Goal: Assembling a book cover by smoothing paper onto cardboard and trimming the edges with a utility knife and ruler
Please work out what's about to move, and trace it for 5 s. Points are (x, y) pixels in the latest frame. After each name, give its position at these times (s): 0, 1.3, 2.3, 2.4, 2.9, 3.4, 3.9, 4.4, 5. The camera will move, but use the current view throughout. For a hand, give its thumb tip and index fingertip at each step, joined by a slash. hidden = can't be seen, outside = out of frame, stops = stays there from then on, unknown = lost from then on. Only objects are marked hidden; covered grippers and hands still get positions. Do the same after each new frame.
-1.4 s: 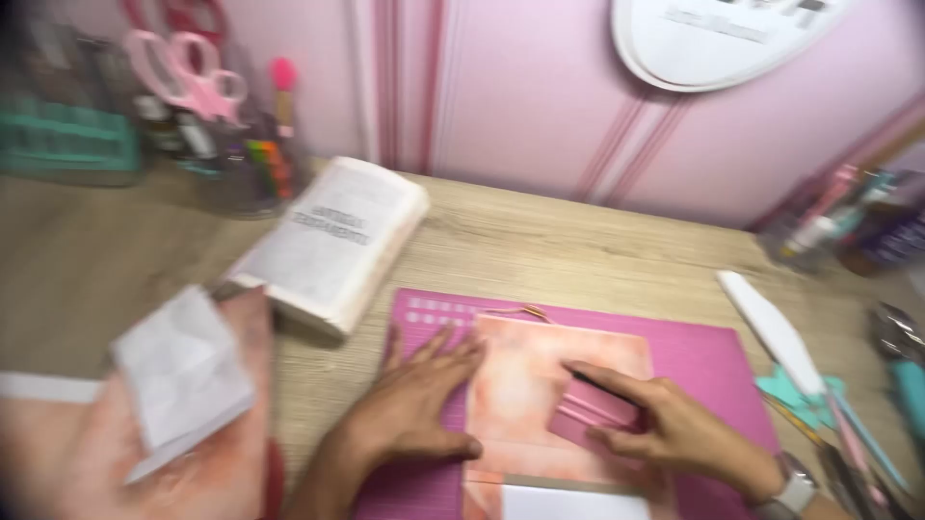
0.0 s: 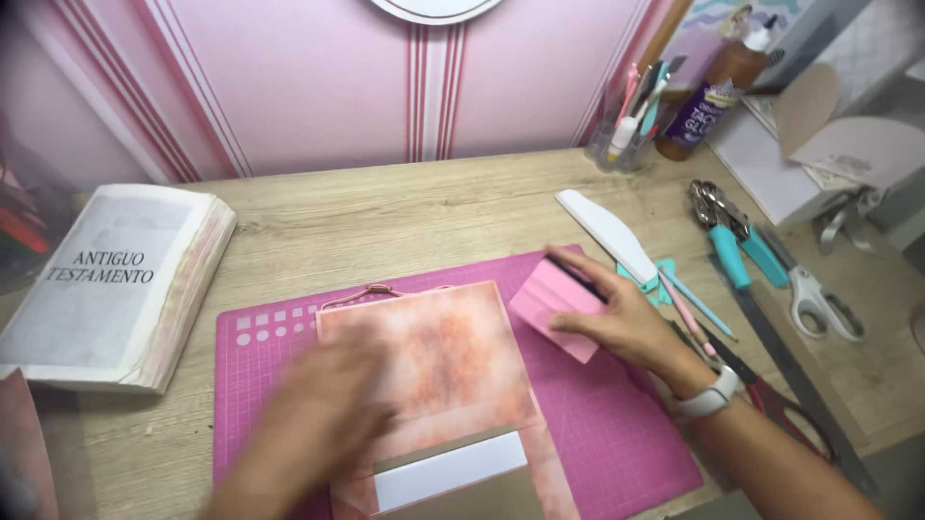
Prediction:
pink squeegee with black edge: (558, 305) (523, 278) (453, 305) (456, 316) (380, 306) (442, 270) (410, 357) (338, 358) (291, 355)
left hand: (389, 416)/(387, 352) (520, 384)/(484, 291) (366, 369)/(348, 316) (365, 373)/(344, 318) (352, 381)/(324, 297) (351, 389)/(336, 303) (335, 402)/(318, 301) (337, 396)/(301, 302) (337, 400)/(293, 293)
right hand: (549, 323)/(549, 250) (524, 288)/(519, 274) (483, 290)/(454, 293) (481, 298)/(460, 302) (405, 293)/(392, 294) (452, 280)/(445, 264) (436, 355)/(416, 358) (358, 354)/(347, 360) (325, 354)/(315, 352)

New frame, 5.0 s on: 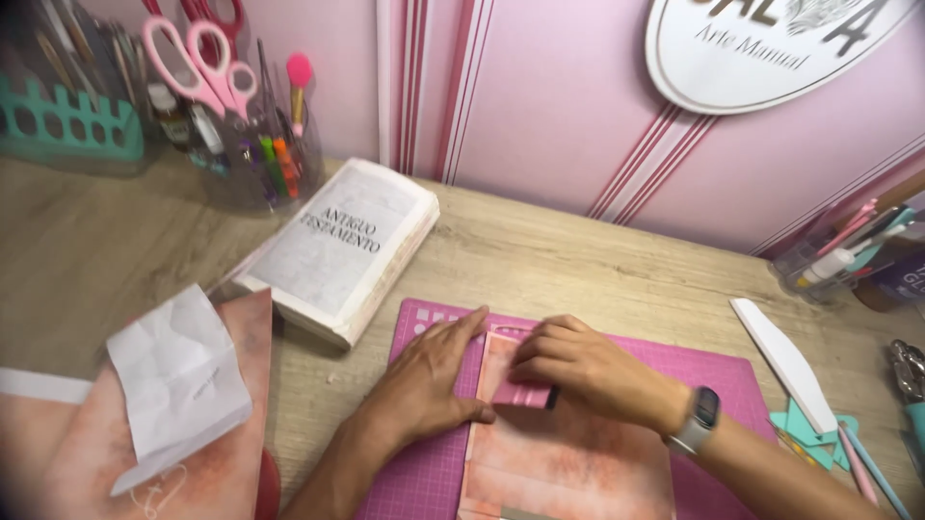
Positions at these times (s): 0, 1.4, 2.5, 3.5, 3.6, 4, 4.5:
pink squeegee with black edge: (526, 378) (538, 362) (512, 386) (781, 486) stops
peach paper-wrapped cardboard book cover: (567, 495) (567, 495) (567, 495) (562, 507) (571, 501) (582, 508) (587, 507)
left hand: (494, 424)/(485, 307) (482, 403)/(481, 330) (481, 427)/(477, 316) (510, 341)/(505, 333) (519, 336)/(517, 338) (514, 344)/(514, 329) (536, 342)/(532, 361)
right hand: (530, 384)/(509, 376) (523, 350)/(543, 318) (493, 360)/(516, 329) (674, 395)/(681, 412) (683, 387)/(692, 393) (725, 394)/(711, 396) (707, 384)/(715, 400)

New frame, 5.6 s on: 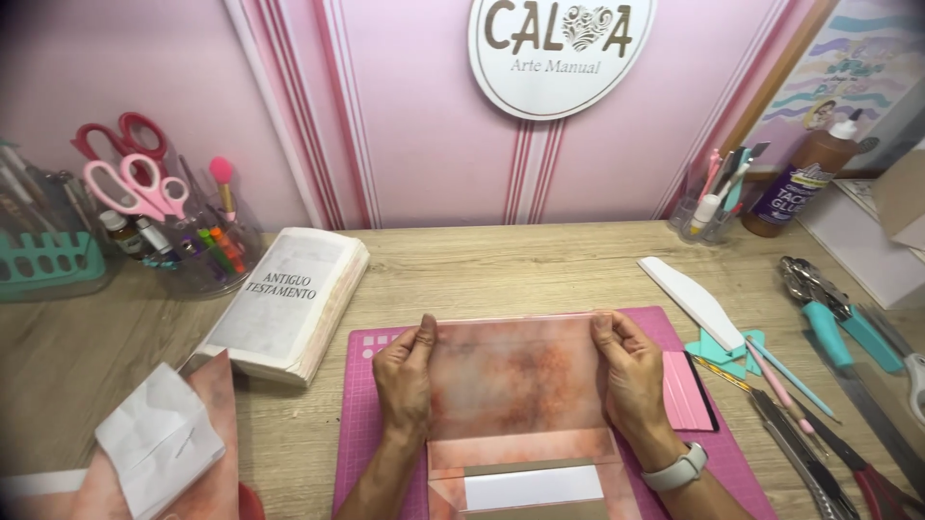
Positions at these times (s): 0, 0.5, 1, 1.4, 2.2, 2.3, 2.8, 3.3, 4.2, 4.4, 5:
pink squeegee with black edge: (687, 391) (687, 391) (687, 391) (687, 391) (687, 391) (687, 391) (687, 391) (687, 391) (677, 395) (665, 358) (592, 391)
peach paper-wrapped cardboard book cover: (523, 448) (520, 443) (518, 446) (519, 446) (521, 451) (521, 451) (521, 451) (524, 452) (521, 467) stops
left hand: (429, 318)/(444, 351) (445, 331)/(452, 335) (449, 329)/(434, 355) (443, 324)/(426, 359) (412, 303)/(456, 318) (424, 322)/(443, 310) (444, 336)/(444, 321) (418, 362)/(425, 374) (441, 374)/(424, 318) (455, 392)/(431, 339) (459, 383)/(454, 337)
right hand: (598, 318)/(589, 318) (603, 318)/(587, 310) (600, 320)/(582, 311) (583, 325)/(582, 309) (607, 316)/(583, 309) (589, 334)/(584, 311) (592, 333)/(587, 308) (571, 360)/(574, 337) (648, 403)/(691, 338) (647, 382)/(660, 331) (599, 418)/(574, 374)

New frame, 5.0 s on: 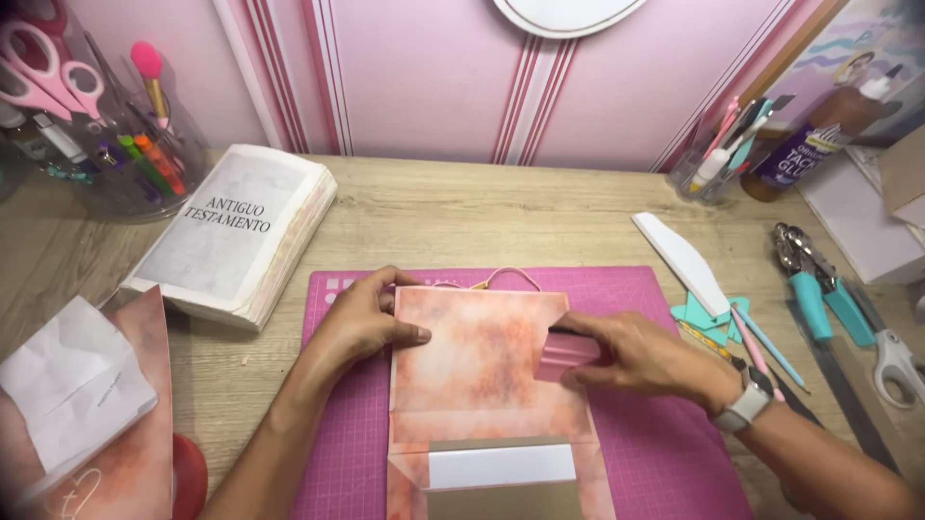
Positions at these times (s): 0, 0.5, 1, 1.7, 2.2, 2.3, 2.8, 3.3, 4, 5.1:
pink squeegee with black edge: (571, 355) (577, 381) (548, 395) (395, 403) (413, 405) (403, 387) (459, 391) (568, 385) (567, 404) (475, 400)
peach paper-wrapped cardboard book cover: (491, 426) (487, 425) (472, 419) (460, 417) (475, 417) (475, 419) (481, 417) (485, 420) stops
left hand: (428, 338)/(424, 288) (423, 337)/(416, 290) (412, 336)/(408, 276) (401, 341)/(397, 282) (408, 333)/(402, 278) (408, 332)/(398, 283) (415, 331)/(407, 284) (420, 332)/(411, 288) stops
right hand: (576, 384)/(553, 335) (573, 407)/(554, 360) (564, 402)/(580, 399) (401, 422)/(398, 386) (417, 429)/(438, 402) (416, 416)/(412, 373) (450, 418)/(474, 386) (564, 415)/(543, 364) (563, 433)/(582, 395) (469, 412)/(480, 395)

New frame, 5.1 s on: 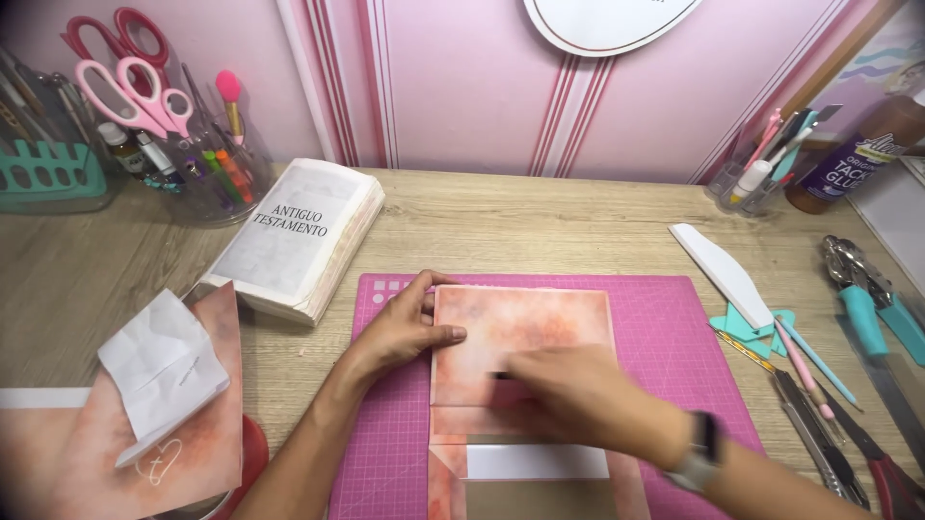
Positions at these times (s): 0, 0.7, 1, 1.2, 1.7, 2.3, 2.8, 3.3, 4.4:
pink squeegee with black edge: (517, 397) (718, 370) (726, 379) stops
peach paper-wrapped cardboard book cover: (529, 420) (527, 421) (526, 412) (531, 395) (524, 383) (527, 371) (528, 353) stops
peach sheet with white quote and heart: (162, 419) (162, 419) (162, 419) (162, 419) (162, 419) (162, 419) (129, 405) (487, 283) (521, 376)
crumpled white backing paper: (163, 368) (163, 368) (163, 368) (163, 368) (163, 368) (163, 368) (146, 343) (59, 394) (59, 394)
left hand: (463, 333)/(456, 293) (466, 326)/(456, 278) (457, 307)/(440, 261) (435, 372)/(441, 348) (433, 365)/(429, 336) (454, 393)/(446, 322) (179, 437)/(166, 375) (466, 413)/(485, 362) (430, 406)/(391, 336)
right hand: (511, 409)/(523, 392) (704, 370)/(727, 320) (613, 392)/(619, 396) (616, 371)/(623, 374) (613, 361)/(613, 321) (603, 370)/(609, 321) (585, 370)/(594, 311) (472, 484)/(517, 352) (585, 391)/(589, 355)

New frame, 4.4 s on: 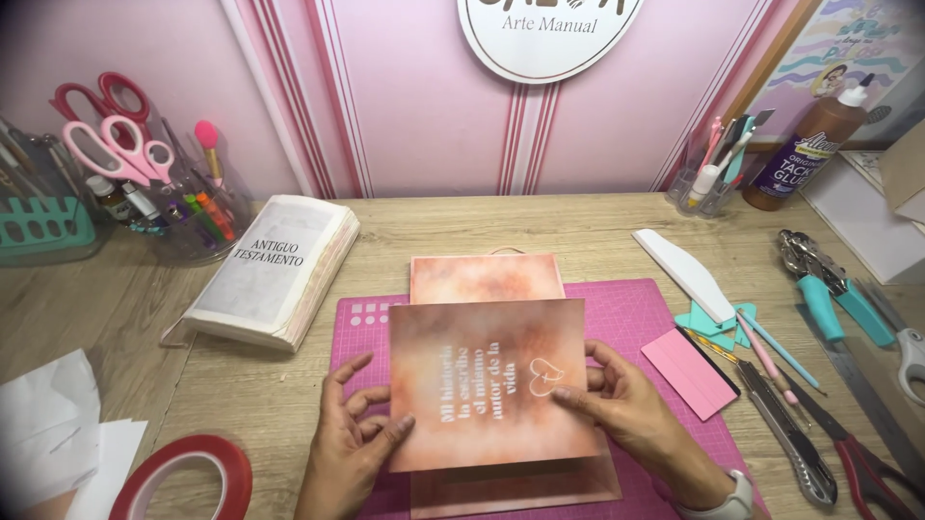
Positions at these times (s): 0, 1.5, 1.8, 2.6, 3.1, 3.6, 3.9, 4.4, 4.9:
peach paper-wrapped cardboard book cover: (499, 361) (490, 412) (491, 398) (477, 425) (505, 417) (509, 451) stops
peach sheet with white quote and heart: (494, 384) (671, 376) (660, 369) (628, 311) (662, 296) (548, 354) (515, 456) (536, 496) (537, 504)
left hand: (408, 420)/(369, 356) (426, 325)/(432, 321) (460, 313)/(475, 306) (402, 332)/(466, 326) (570, 404)/(612, 398) (524, 316)/(523, 276) (526, 380)/(521, 364) (559, 498)/(542, 493) (550, 510)/(539, 496)
right hand: (555, 394)/(558, 360) (670, 390)/(646, 378) (680, 394)/(653, 372) (697, 335)/(685, 320) (647, 370)/(649, 366) (613, 412)/(602, 368) (575, 453)/(569, 372) (562, 484)/(558, 467) (580, 517)/(557, 492)

